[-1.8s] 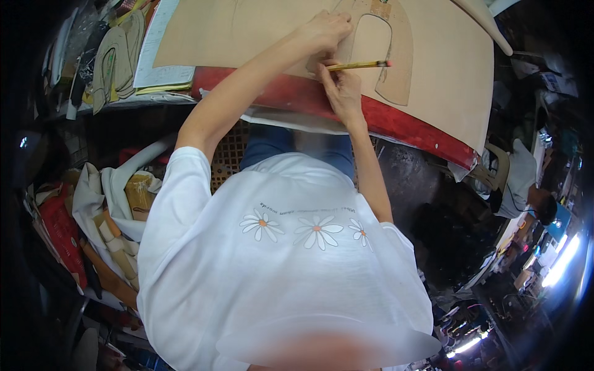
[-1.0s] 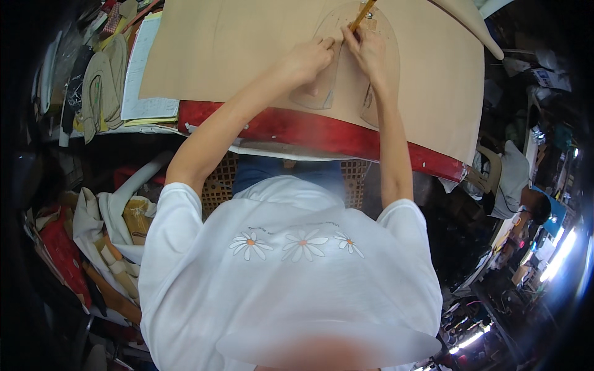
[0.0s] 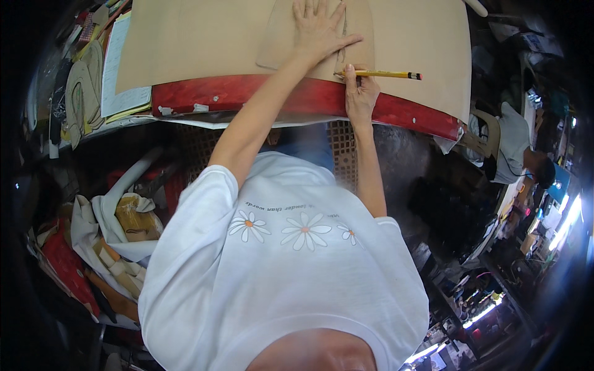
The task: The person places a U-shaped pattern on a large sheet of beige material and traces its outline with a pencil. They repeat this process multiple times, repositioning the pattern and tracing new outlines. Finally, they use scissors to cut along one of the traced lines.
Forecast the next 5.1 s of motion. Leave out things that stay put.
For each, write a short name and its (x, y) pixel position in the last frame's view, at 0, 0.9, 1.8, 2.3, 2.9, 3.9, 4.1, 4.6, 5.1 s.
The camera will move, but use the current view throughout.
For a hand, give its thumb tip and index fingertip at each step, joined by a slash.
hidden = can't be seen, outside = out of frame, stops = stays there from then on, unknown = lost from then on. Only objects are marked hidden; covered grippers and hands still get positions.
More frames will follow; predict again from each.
yellow pencil: (381, 74) (288, 18) (403, 80) (364, 98) (433, 64) (436, 72) (437, 72) (444, 61) outside
tan and red U-shaped pattern: (320, 23) (320, 23) (320, 23) outside (405, 45) (407, 53) (406, 52) (407, 48) (409, 44)
left hand: (361, 37)/outside (361, 40)/(347, 6) (356, 38)/(343, 6) outside (351, 32)/(362, 9) (349, 41)/(367, 20) (349, 38)/(369, 19) (386, 56)/(389, 36) (386, 62)/(389, 29)
right hand: (349, 65)/(346, 71) (264, 35)/(278, 24) (382, 73)/(384, 72) (364, 82)/(363, 72) (434, 60)/(437, 62) (440, 62)/(441, 68) (441, 62)/(441, 67) (436, 33)/(435, 28) outside/(380, 1)

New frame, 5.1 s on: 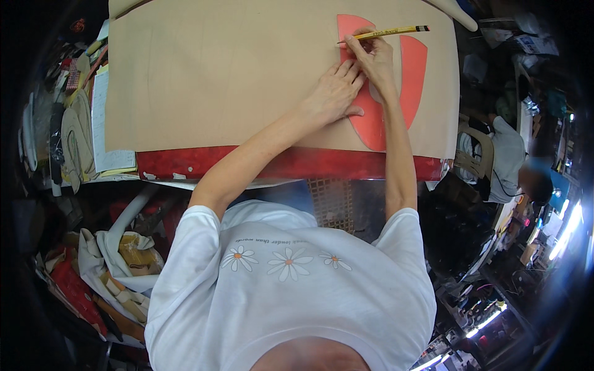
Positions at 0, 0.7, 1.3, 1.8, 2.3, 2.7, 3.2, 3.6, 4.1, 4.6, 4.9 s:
yellow pencil: (385, 32) outside (409, 19) (393, 66) (430, 54) (435, 33) (459, 50) (442, 75) (397, 152) (441, 179) (390, 115)
left hand: (359, 109)/(361, 71) (359, 116)/(362, 72) (359, 117)/(360, 72) (357, 120)/(361, 68) (355, 122)/(358, 68) (375, 124)/(408, 89) (370, 123)/(403, 92) (367, 121)/(405, 91) (373, 119)/(405, 92) (387, 128)/(403, 112) (392, 162)/(394, 141)
right hand: (351, 34)/(350, 38) (345, 3)/(343, 9) (381, 13)/(379, 18) (371, 63)/(375, 66) (407, 56)/(408, 61) (410, 25)/(406, 28) (435, 41)/(431, 44) (424, 74)/(426, 78) (365, 137)/(365, 137) (417, 149)/(421, 143) (359, 127)/(363, 126)

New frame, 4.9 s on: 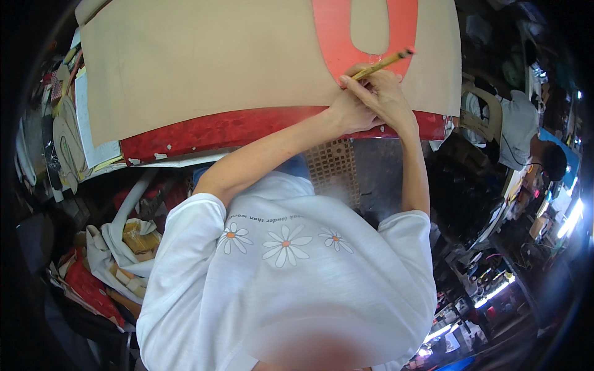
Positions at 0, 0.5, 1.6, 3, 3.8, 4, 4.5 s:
yellow pencil: (379, 66) outside (384, 54) (257, 43) (135, 99) (140, 89) (164, 83)
tan and red U-shaped pattern: (368, 39) (368, 39) (230, 65) (121, 182) (115, 120) (113, 115) (121, 86)
stack of grey U-shaped patterns: (68, 148) (68, 148) (68, 148) (68, 148) (70, 147) (65, 149) (96, 121)
left hand: (388, 119)/(389, 96) (393, 125)/(397, 89) (204, 77)/(200, 65) (112, 199)/(108, 191) (88, 129)/(72, 141) (86, 132)/(66, 141) (141, 132)/(115, 122)
right hand: (344, 80)/(350, 79) outside (352, 35)/(349, 35) (237, 26)/(222, 37) (122, 108)/(122, 95) (124, 98)/(126, 85) (143, 82)/(149, 73)

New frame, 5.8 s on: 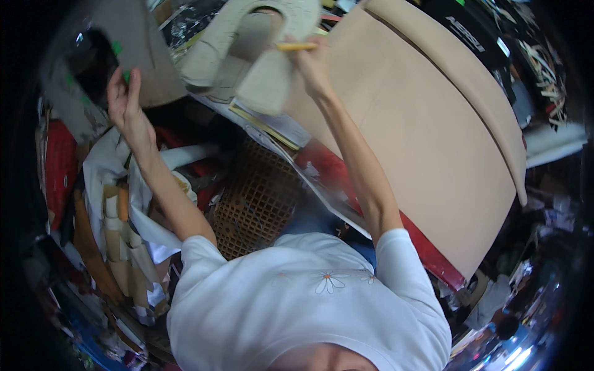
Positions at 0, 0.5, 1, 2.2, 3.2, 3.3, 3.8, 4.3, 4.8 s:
yellow pencil: (295, 46) (448, 212) (465, 249) (450, 210) (447, 253) (448, 253) (448, 250) (447, 259) (445, 260)
grey U-shaped pattern with green tape: (102, 60) (431, 149) (462, 229) (437, 188) (456, 201) stops
stack of grey U-shaped patterns: (255, 42) (222, 73) stops
large beige sheet: (418, 130) (418, 130) (411, 130) (368, 125) (429, 181) stops
left hand: (135, 73)/(128, 64) (403, 168)/(409, 154) outside/(334, 5) outside (413, 225)/(425, 211) stops
right hand: (287, 40)/(303, 43) (449, 184)/(453, 176) (477, 243)/(480, 247) (459, 201)/(465, 202) (454, 241)/(462, 238) (454, 240)/(462, 237) (453, 239)/(461, 236) (453, 246)/(462, 241) (449, 248)/(459, 243)

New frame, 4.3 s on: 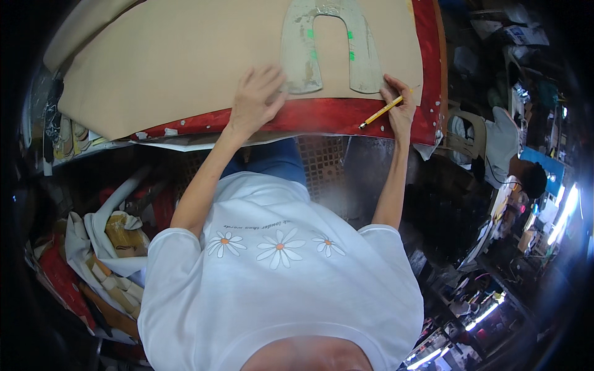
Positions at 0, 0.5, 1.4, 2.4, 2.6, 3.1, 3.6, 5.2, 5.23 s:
yellow pencil: (385, 110) (382, 113) (378, 107) (345, 39) outside (392, 86) (396, 92) (402, 56) (401, 69)
left hand: (283, 94)/(283, 74) (284, 95)/(285, 76) (292, 72)/(303, 27) (286, 83)/(301, 34) (286, 82)/(302, 34) (284, 80)/(299, 36) (369, 68)/(359, 33) (367, 74)/(356, 38) (367, 73)/(356, 38)
right hand: (381, 91)/(388, 79) (376, 96)/(386, 83) (354, 88)/(352, 82) (320, 50)/(327, 53) (314, 12)/(323, 15) (365, 71)/(361, 77) (369, 84)/(363, 89) (377, 44)/(379, 44) (382, 60)/(383, 59)

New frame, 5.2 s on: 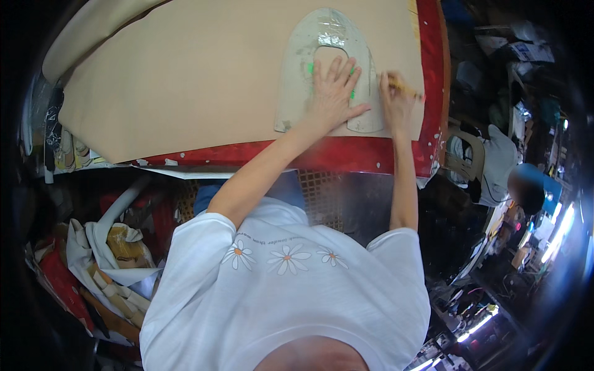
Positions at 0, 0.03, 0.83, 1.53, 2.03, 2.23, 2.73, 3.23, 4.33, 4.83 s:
yellow pencil: (404, 88) (401, 102) (395, 80) (338, 62) (409, 83) (420, 88) (434, 94) (492, 160) (365, 101) (363, 102)
grey U-shaped pattern with green tape: (329, 70) (329, 70) (202, 88) (189, 88) (192, 86) (193, 86) (207, 80) (328, 91) (317, 103) (319, 98)
large beige sheet: (237, 70) (237, 70) (237, 70) (237, 70) (240, 60) (238, 56) (252, 66) (308, 80) (298, 69) (307, 58)
left hand: (367, 106)/(358, 69) (367, 106)/(358, 69) (181, 84)/(160, 67) (168, 89)/(147, 75) (175, 74)/(153, 65) (175, 74)/(153, 66) (191, 65)/(167, 55) (328, 67)/(312, 40) outside outside
right hand: (379, 75)/(381, 74) (382, 93)/(384, 90) (386, 61)/(385, 52) (308, 60)/(302, 67) (413, 90)/(420, 91) (406, 81)/(429, 93) (436, 91)/(440, 94) (497, 168)/(500, 172) (343, 92)/(372, 92) (342, 94)/(372, 86)

